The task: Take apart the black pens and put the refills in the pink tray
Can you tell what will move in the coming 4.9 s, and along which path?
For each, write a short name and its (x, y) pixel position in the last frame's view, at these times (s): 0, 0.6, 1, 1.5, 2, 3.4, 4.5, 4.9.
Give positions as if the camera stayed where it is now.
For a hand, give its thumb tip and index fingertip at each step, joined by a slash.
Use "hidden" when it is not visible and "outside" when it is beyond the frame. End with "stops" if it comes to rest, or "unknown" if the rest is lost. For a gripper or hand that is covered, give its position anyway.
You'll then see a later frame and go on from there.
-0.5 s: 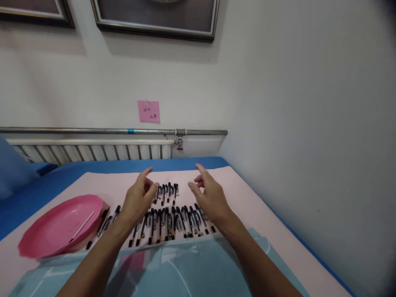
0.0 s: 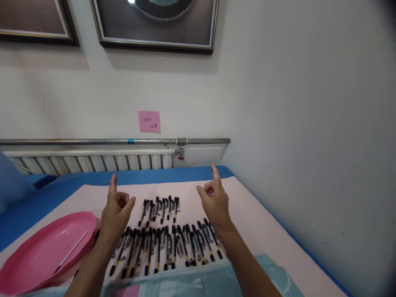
black and clear pen cap: (178, 204) (178, 204) (178, 204) (179, 199) (182, 196) (180, 201) stops
left hand: (135, 196)/(111, 176) (134, 205)/(128, 190) (151, 215)/(158, 209) (154, 218)/(159, 211) (154, 218)/(158, 212) (154, 219)/(159, 214) (155, 221)/(160, 216) (156, 222)/(160, 217)
right hand: (201, 186)/(214, 165) (195, 196)/(197, 183) (177, 198)/(175, 195) (180, 201)/(180, 198) (182, 197)/(182, 196) (176, 203)/(179, 203) (178, 203)/(180, 203) (180, 205)/(179, 204)

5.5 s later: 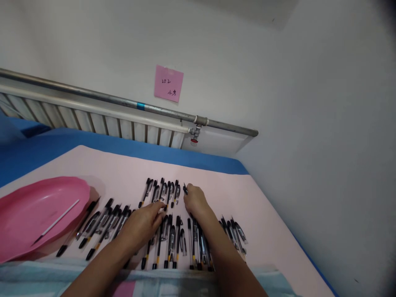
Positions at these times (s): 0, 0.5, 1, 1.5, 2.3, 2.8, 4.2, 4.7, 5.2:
clear pen barrel with black grip: (189, 207) (189, 207) (163, 199) (158, 205) (164, 206) (164, 206) (162, 195) (164, 196) (165, 196)
black and clear pen cap: (186, 190) (186, 189) (172, 189) (186, 191) (193, 175) (193, 175) (191, 195) (191, 188) (192, 179)
thin black ink refill: (185, 186) (185, 185) (183, 185) (184, 188) (184, 170) (183, 170) hidden hidden hidden
left hand: (162, 212)/(167, 206) (163, 212)/(167, 207) (166, 205)/(166, 199) (164, 209)/(166, 201) (164, 210)/(167, 212) (166, 211)/(169, 213) (161, 199)/(165, 198) (164, 199)/(167, 203) (164, 200)/(168, 205)
right hand: (188, 196)/(186, 192) (187, 193)/(186, 192) (162, 191)/(163, 196) (188, 196)/(185, 194) (180, 176)/(184, 175) (179, 176)/(183, 175) (192, 200)/(191, 200) (189, 192)/(187, 194) (183, 184)/(180, 183)

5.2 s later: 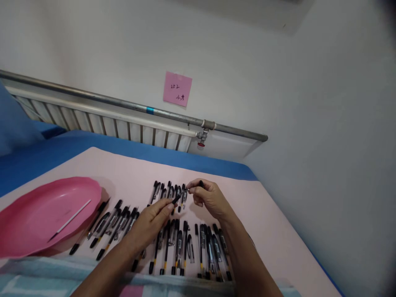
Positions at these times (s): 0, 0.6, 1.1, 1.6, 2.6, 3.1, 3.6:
black and clear pen cap: (201, 184) (197, 188) (193, 187) (189, 187) stops
small metal pen tip: (188, 189) (184, 194) (179, 192) (176, 189) stops
right hand: (192, 189)/(189, 188) (187, 193)/(186, 191) (180, 192)/(185, 191) (177, 191)/(175, 188) (177, 188)/(180, 191) (177, 189)/(175, 188) (177, 189)/(178, 191)

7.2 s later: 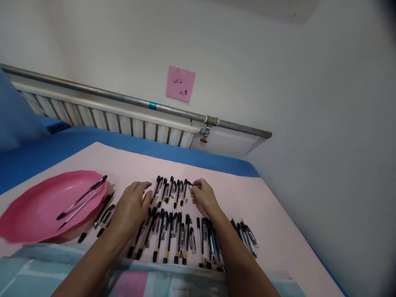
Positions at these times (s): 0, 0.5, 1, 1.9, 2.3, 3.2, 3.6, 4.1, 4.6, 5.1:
clear pen barrel with black grip: (184, 192) (184, 192) (184, 192) (185, 193) (187, 190) (144, 187) (158, 195) (169, 193) (170, 193) (172, 194)
thin black ink refill: hidden hidden (190, 186) (191, 185) (192, 186) (187, 191) (189, 190) (191, 177) (194, 176) (186, 180)
black and clear pen cap: (191, 184) (188, 190) (190, 192) hidden hidden hidden hidden hidden hidden hidden
left hand: (149, 190)/(151, 184) (151, 193)/(153, 188) (151, 194)/(154, 190) (153, 196)/(155, 192) (154, 197)/(157, 193) (151, 184)/(152, 186) (164, 192)/(161, 202) (169, 197)/(171, 194) stops
right hand: (194, 187)/(192, 185) (190, 189)/(190, 190) (186, 192)/(189, 196) (186, 192)/(189, 195) (187, 192)/(189, 195) (190, 188)/(188, 188) (193, 196)/(189, 190) (191, 177)/(192, 177) (194, 175)/(196, 175) (182, 186)/(180, 185)

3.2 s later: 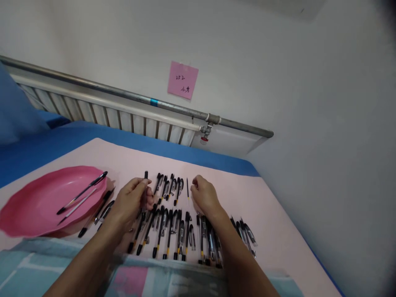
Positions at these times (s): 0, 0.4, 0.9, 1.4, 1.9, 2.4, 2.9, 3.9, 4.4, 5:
clear pen barrel with black grip: (145, 183) (157, 191) (169, 192) (171, 191) (172, 192) (168, 191) (169, 191) (171, 193) (172, 191) (172, 196)
thin black ink refill: (187, 189) (189, 187) (192, 175) (195, 174) (187, 178) hidden hidden hidden hidden hidden
small metal pen tip: hidden hidden hidden hidden hidden hidden hidden (181, 180) (177, 183) (178, 189)
left hand: (151, 181)/(152, 183) (164, 189)/(161, 199) (170, 194)/(172, 192) (171, 196)/(173, 192) (171, 196)/(174, 193) (168, 193)/(170, 192) (168, 194)/(170, 192) (170, 196)/(172, 193) (171, 194)/(172, 194) (171, 197)/(173, 200)
right hand: (191, 186)/(188, 185) (193, 194)/(189, 188) (192, 174)/(193, 174) (196, 173)/(197, 173) (182, 183)/(181, 182) (202, 209)/(200, 208) (201, 204)/(196, 204) (185, 179)/(185, 176) (180, 184)/(178, 179) (181, 189)/(179, 186)

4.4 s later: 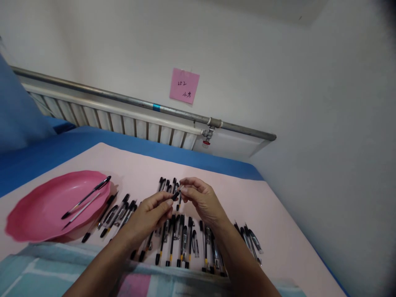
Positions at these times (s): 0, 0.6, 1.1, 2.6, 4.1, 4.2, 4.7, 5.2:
black and clear pen cap: hidden hidden hidden hidden hidden hidden (202, 200) (193, 182)
small metal pen tip: (179, 188) (181, 194) (180, 194) (178, 191) (176, 191) (176, 192) (176, 196) (179, 194)
left hand: (174, 199)/(175, 199) (174, 202)/(176, 206) (174, 201)/(176, 205) (173, 198)/(174, 204) (172, 199)/(171, 207) (171, 200)/(172, 207) (171, 201)/(175, 198) (172, 201)/(178, 203)
right hand: (183, 189)/(181, 184) (184, 195)/(182, 191) (181, 195)/(180, 192) (178, 190)/(176, 189) (179, 189)/(178, 192) (178, 189)/(177, 192) (206, 195)/(205, 196) (194, 180)/(194, 175)

